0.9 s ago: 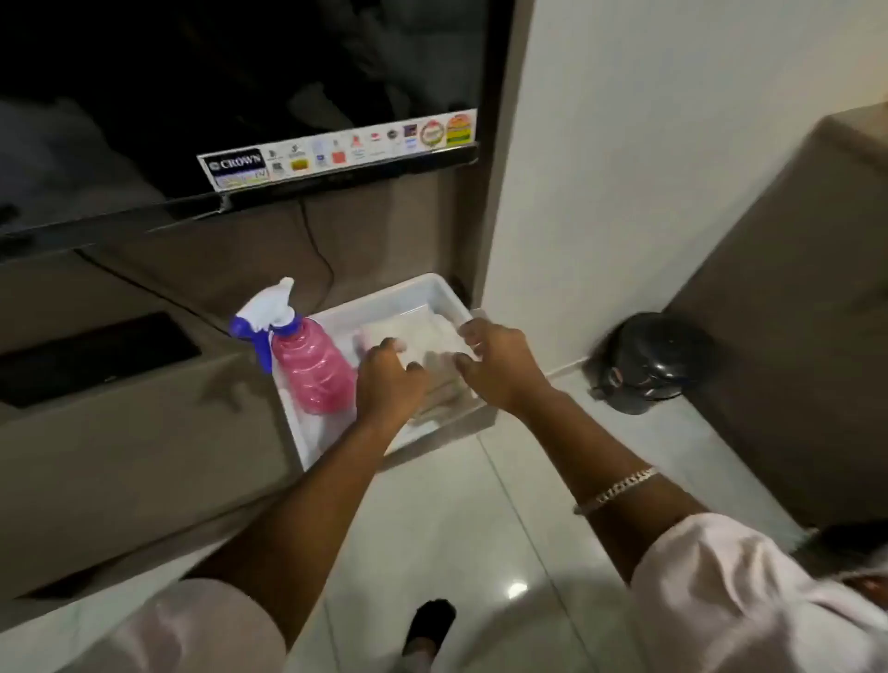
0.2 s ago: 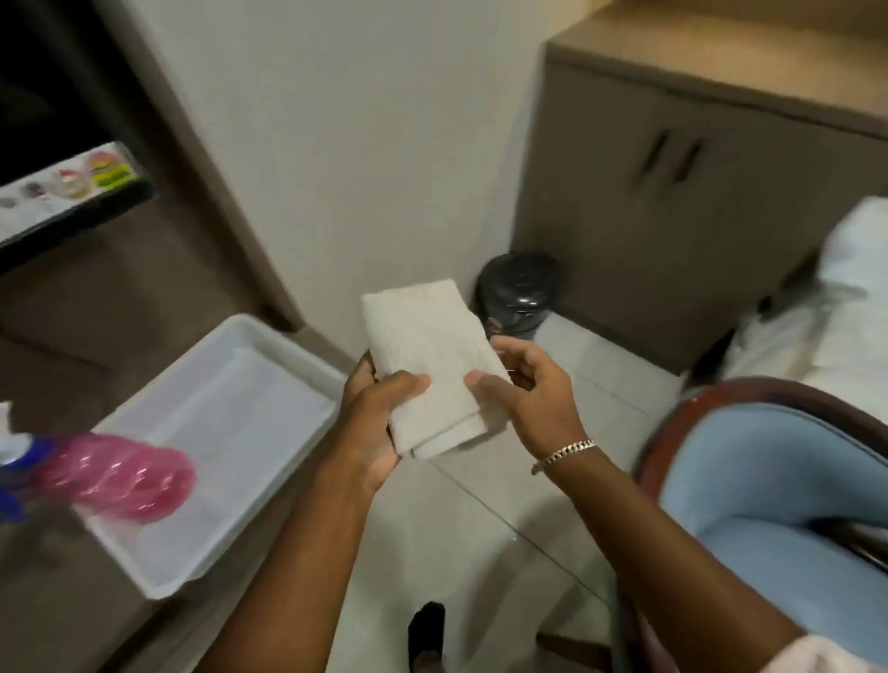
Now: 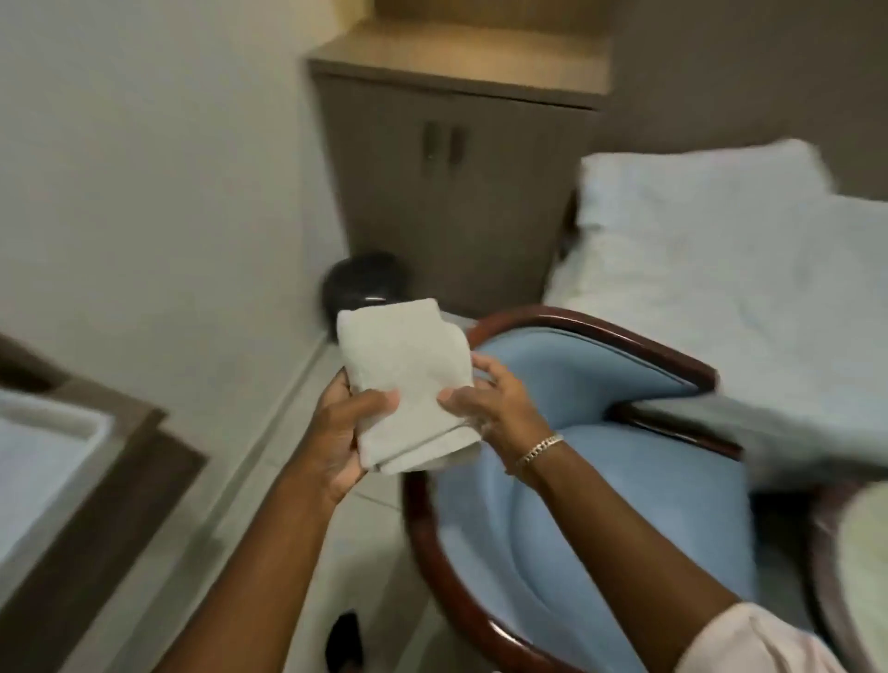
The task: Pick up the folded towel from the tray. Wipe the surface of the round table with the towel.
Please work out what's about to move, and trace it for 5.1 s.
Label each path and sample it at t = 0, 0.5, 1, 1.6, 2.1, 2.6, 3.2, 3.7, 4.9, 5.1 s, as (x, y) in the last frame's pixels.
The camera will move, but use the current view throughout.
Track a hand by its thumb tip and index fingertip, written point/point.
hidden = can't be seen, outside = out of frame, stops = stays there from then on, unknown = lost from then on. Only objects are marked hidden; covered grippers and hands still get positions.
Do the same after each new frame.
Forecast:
white towel: (408, 384) (867, 560) outside outside outside (874, 577) (857, 624) outside outside outside
left hand: (399, 403)/(405, 360) (853, 558)/(810, 517) outside/(879, 586) outside/(874, 573) outside/(869, 569) outside/(840, 567) outside/(861, 583) outside outside/(883, 545) outside/(881, 547)
right hand: (436, 404)/(450, 365) outside outside outside (870, 491)/(868, 464) (864, 593)/(820, 559) outside outside outside outside

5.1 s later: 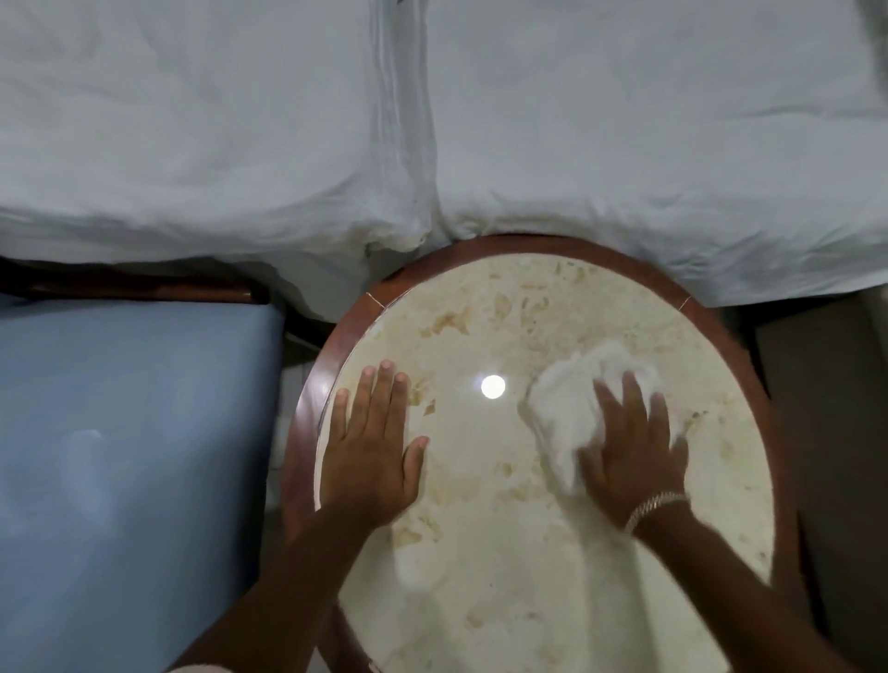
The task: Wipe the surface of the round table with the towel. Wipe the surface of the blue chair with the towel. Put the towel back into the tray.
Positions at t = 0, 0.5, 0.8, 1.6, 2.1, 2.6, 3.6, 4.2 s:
white towel: (601, 413) (390, 445) (61, 454) outside (6, 450) outside outside hidden
left hand: (417, 441)/(397, 379) (303, 434)/(302, 375) outside outside outside outside outside unknown
right hand: (577, 442)/(599, 382) (340, 507)/(379, 446) (1, 488)/(62, 417) outside outside outside outside unknown

